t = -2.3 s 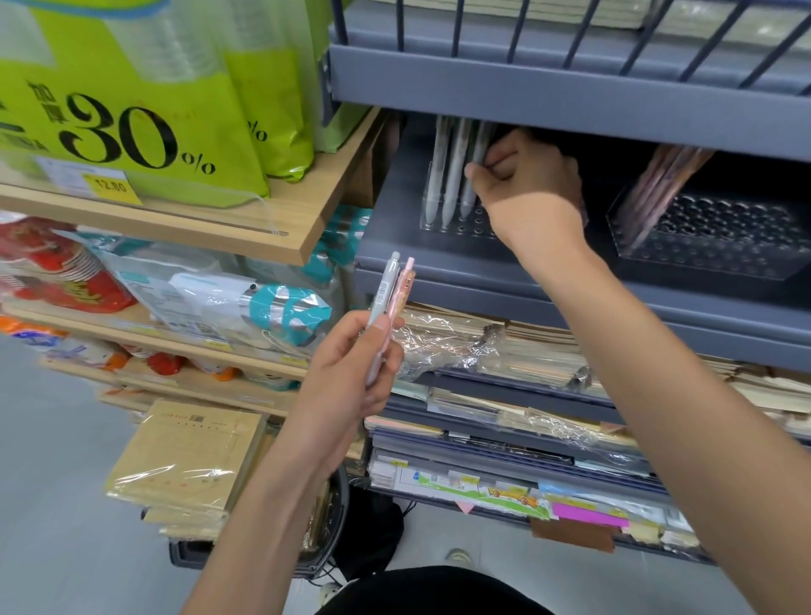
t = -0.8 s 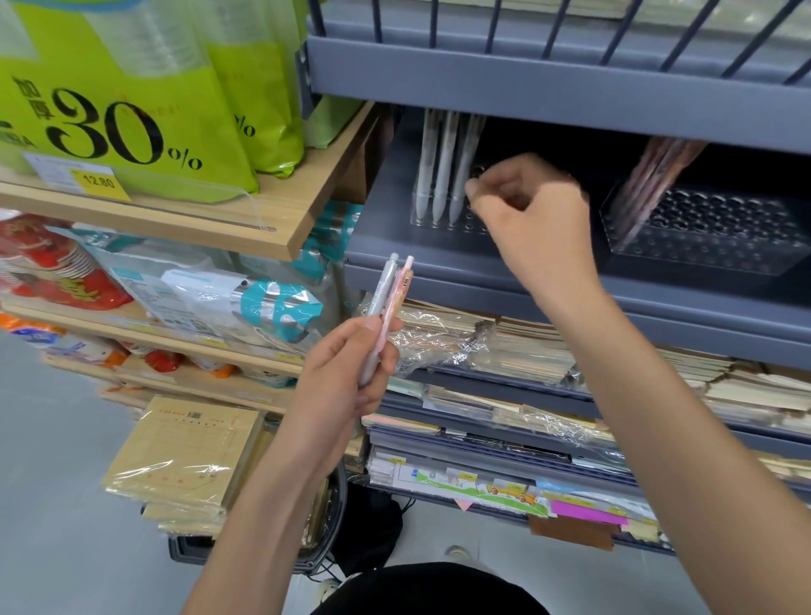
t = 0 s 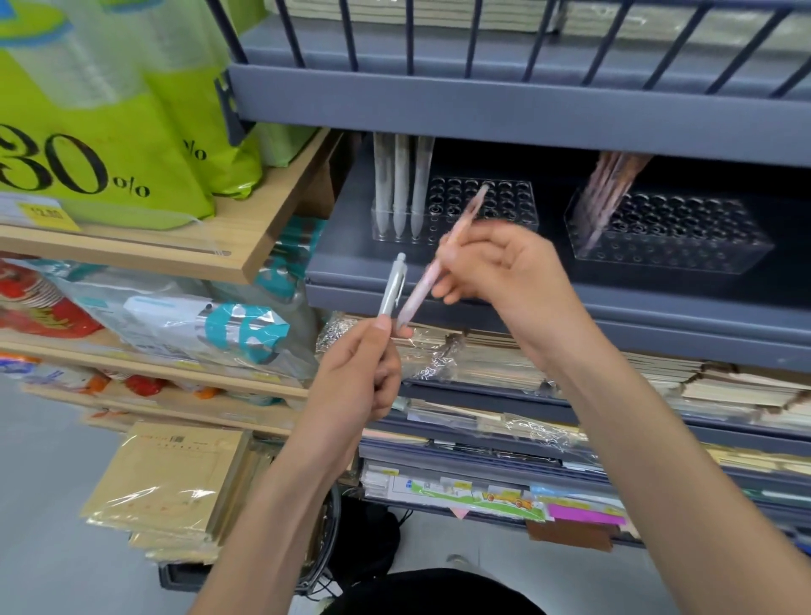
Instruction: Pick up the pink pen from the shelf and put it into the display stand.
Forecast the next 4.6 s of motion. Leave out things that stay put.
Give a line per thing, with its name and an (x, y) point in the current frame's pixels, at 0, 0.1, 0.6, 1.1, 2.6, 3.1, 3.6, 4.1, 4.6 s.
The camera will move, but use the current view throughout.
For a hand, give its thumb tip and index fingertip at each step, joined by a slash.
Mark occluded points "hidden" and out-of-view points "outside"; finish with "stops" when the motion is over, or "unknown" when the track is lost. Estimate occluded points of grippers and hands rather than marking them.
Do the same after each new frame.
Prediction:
pink pen: (441, 259) (482, 213) (462, 158) (440, 174) (439, 174) (476, 151) (648, 233) (668, 186) (625, 197)
gray pen: (388, 306) (380, 302) (365, 309) (354, 322) (352, 289) (349, 298) (436, 291) (493, 289) (514, 300)
left hand: (381, 320)/(411, 336) (377, 313)/(403, 330) (358, 324)/(382, 332) (347, 335)/(374, 343) (345, 316)/(353, 308) (342, 326)/(349, 317) (425, 316)/(433, 307) (488, 313)/(491, 307) (506, 326)/(516, 319)
right hand: (443, 252)/(443, 249) (485, 205)/(486, 204) (495, 158)/(459, 172) (445, 148)/(453, 153) (447, 164)/(452, 160) (506, 144)/(478, 160) (619, 243)/(633, 229) (678, 189)/(674, 177) (637, 196)/(632, 185)

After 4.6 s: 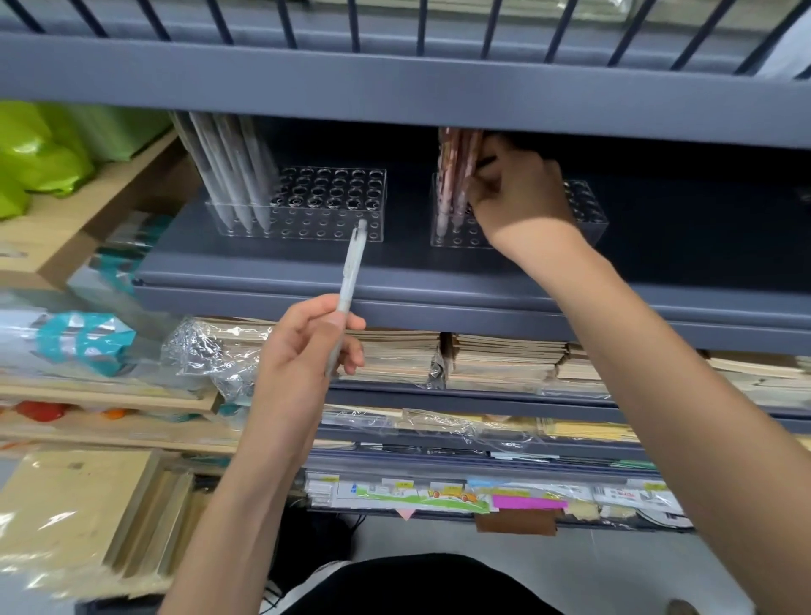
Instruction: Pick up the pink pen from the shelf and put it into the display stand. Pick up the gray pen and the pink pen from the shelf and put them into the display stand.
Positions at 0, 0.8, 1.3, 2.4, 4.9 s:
gray pen: (347, 289) (354, 183) (294, 144) hidden hidden
left hand: (338, 316)/(352, 309) (254, 279)/(258, 261) (263, 296)/(235, 250) (253, 293)/(239, 250) unknown
right hand: (475, 178)/(473, 167) (374, 165)/(368, 167) (327, 141)/(303, 146) (310, 147)/(311, 137) outside

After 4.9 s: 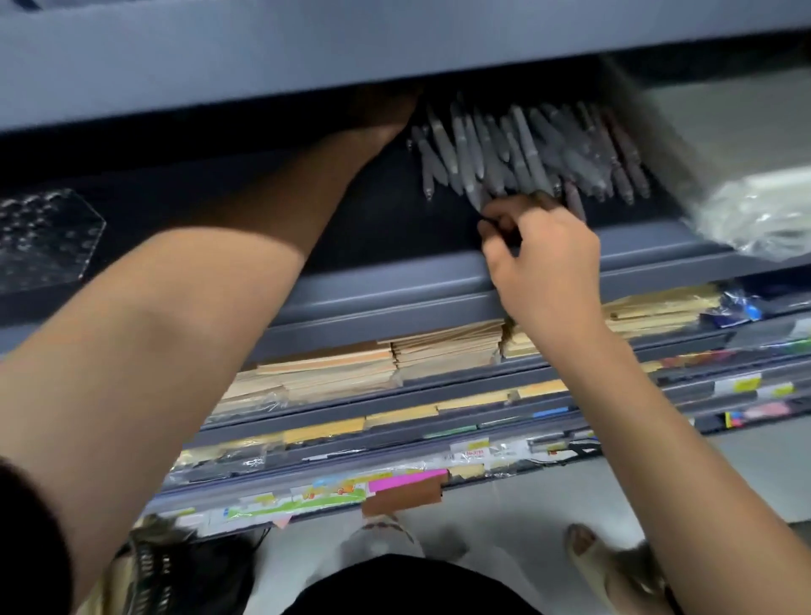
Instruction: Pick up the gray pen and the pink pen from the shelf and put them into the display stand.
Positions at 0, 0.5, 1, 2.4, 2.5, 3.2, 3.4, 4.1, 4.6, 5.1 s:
bunch of gray and pink pens: (450, 155) (450, 155) (450, 155) (450, 155) (450, 155) (455, 171) (445, 179) (437, 173) (435, 178) (439, 172)
right hand: (488, 222)/(488, 212) (468, 215)/(479, 208) (429, 229)/(459, 213) (450, 219)/(454, 222) (445, 215)/(454, 218) (463, 218)/(465, 210) (484, 215)/(476, 204) (485, 227)/(484, 210) (481, 206)/(480, 197) (531, 169)/(529, 175)

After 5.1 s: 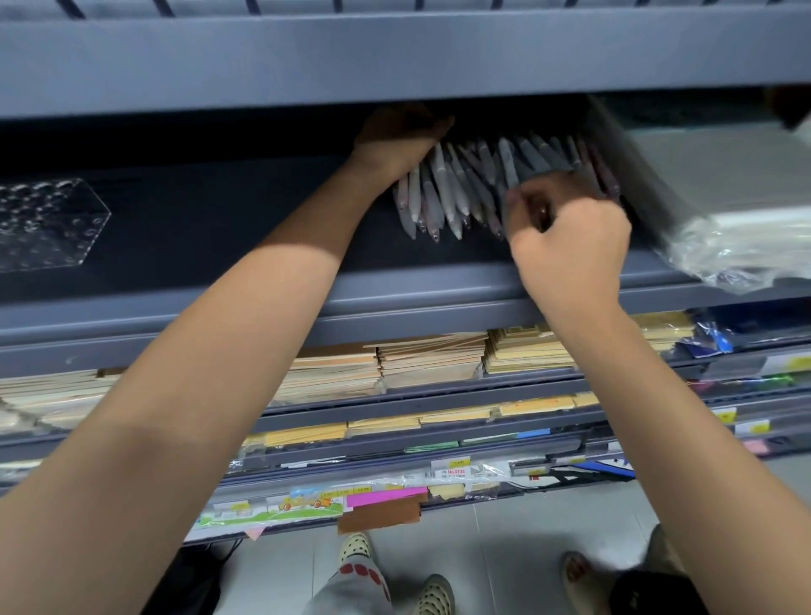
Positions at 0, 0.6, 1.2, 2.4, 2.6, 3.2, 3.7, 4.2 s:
bunch of gray and pink pens: (430, 190) (444, 200) (436, 193) (332, 258) (190, 358) outside outside outside
gray pen: hidden (509, 191) (509, 193) (507, 253) (422, 307) outside outside outside
left hand: (451, 117)/(440, 125) (473, 195)/(454, 218) (439, 202)/(428, 222) (376, 265)/(363, 261) (268, 358)/(241, 322) outside outside outside
right hand: (516, 194)/(515, 200) (494, 205)/(523, 189) (517, 218)/(522, 213) (492, 254)/(463, 260) (411, 310)/(379, 286) outside outside outside

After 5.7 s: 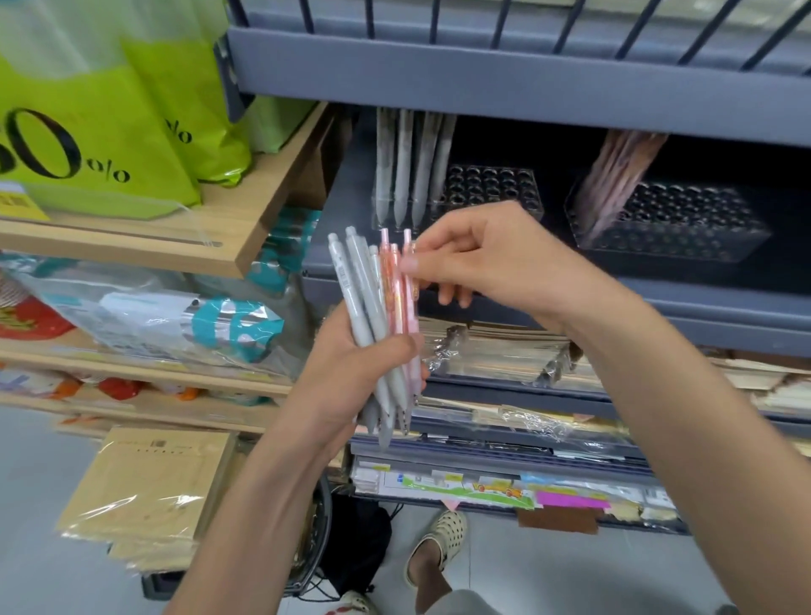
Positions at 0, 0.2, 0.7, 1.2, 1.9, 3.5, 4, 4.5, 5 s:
bunch of gray and pink pens: (381, 330) (394, 331) (460, 351) (500, 326) (505, 332) (545, 323) (540, 334) (525, 336) (551, 333)
pink pen: (411, 304) (437, 310) (738, 208) (653, 187) (645, 191) stops
pink pen: hidden hidden hidden hidden hidden (769, 175) (713, 176) (665, 176) (665, 176)
pink pen: hidden hidden hidden hidden hidden hidden hidden (553, 333) (594, 342)
pink pen: hidden hidden hidden hidden hidden hidden hidden (525, 292) (560, 294)
left hand: (419, 341)/(409, 325) (430, 332)/(421, 321) (499, 357)/(485, 343) (545, 329)/(521, 310) (548, 343)/(529, 315) (584, 326)/(563, 305) (571, 345)/(561, 319) (560, 348)/(546, 319) (584, 343)/(581, 310)
right hand: (401, 263)/(409, 270) (439, 268)/(443, 273) (810, 189)/outside (733, 144)/(705, 160) (706, 153)/(703, 187) outside unknown

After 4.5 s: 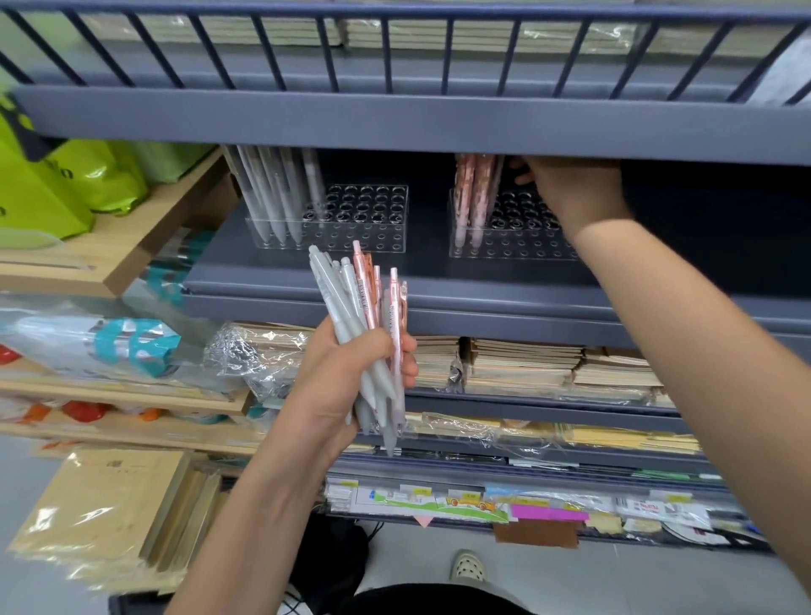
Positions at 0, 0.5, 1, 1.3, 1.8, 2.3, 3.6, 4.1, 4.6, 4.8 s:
bunch of gray and pink pens: (367, 340) (394, 335) (403, 325) (386, 326) (349, 328) (352, 334) (371, 329) (319, 320) (325, 330) (324, 332)
pink pen: (395, 336) (431, 343) (538, 222) (542, 179) (498, 187) (497, 189) hidden hidden hidden hidden
pink pen: (365, 298) (401, 299) (410, 289) (390, 289) (353, 290) (357, 294) (420, 283) (554, 245) (530, 190) (504, 188)
left hand: (393, 349)/(396, 323) (425, 344)/(423, 313) (435, 335)/(450, 332) (424, 334)/(427, 329) (391, 336)/(388, 327) (400, 342)/(388, 327) (402, 315)/(397, 308) (349, 299)/(347, 296) (356, 311)/(352, 312) (355, 314)/(343, 318)
right hand: (524, 142)/(510, 157) (432, 292)/(436, 292) (599, 177)/(597, 177) (621, 156)/(608, 148) (519, 141)/(518, 136) (515, 162)/(512, 170) (432, 236)/(422, 239) (600, 224)/(603, 218) (566, 169)/(573, 153) (518, 156)/(521, 161)

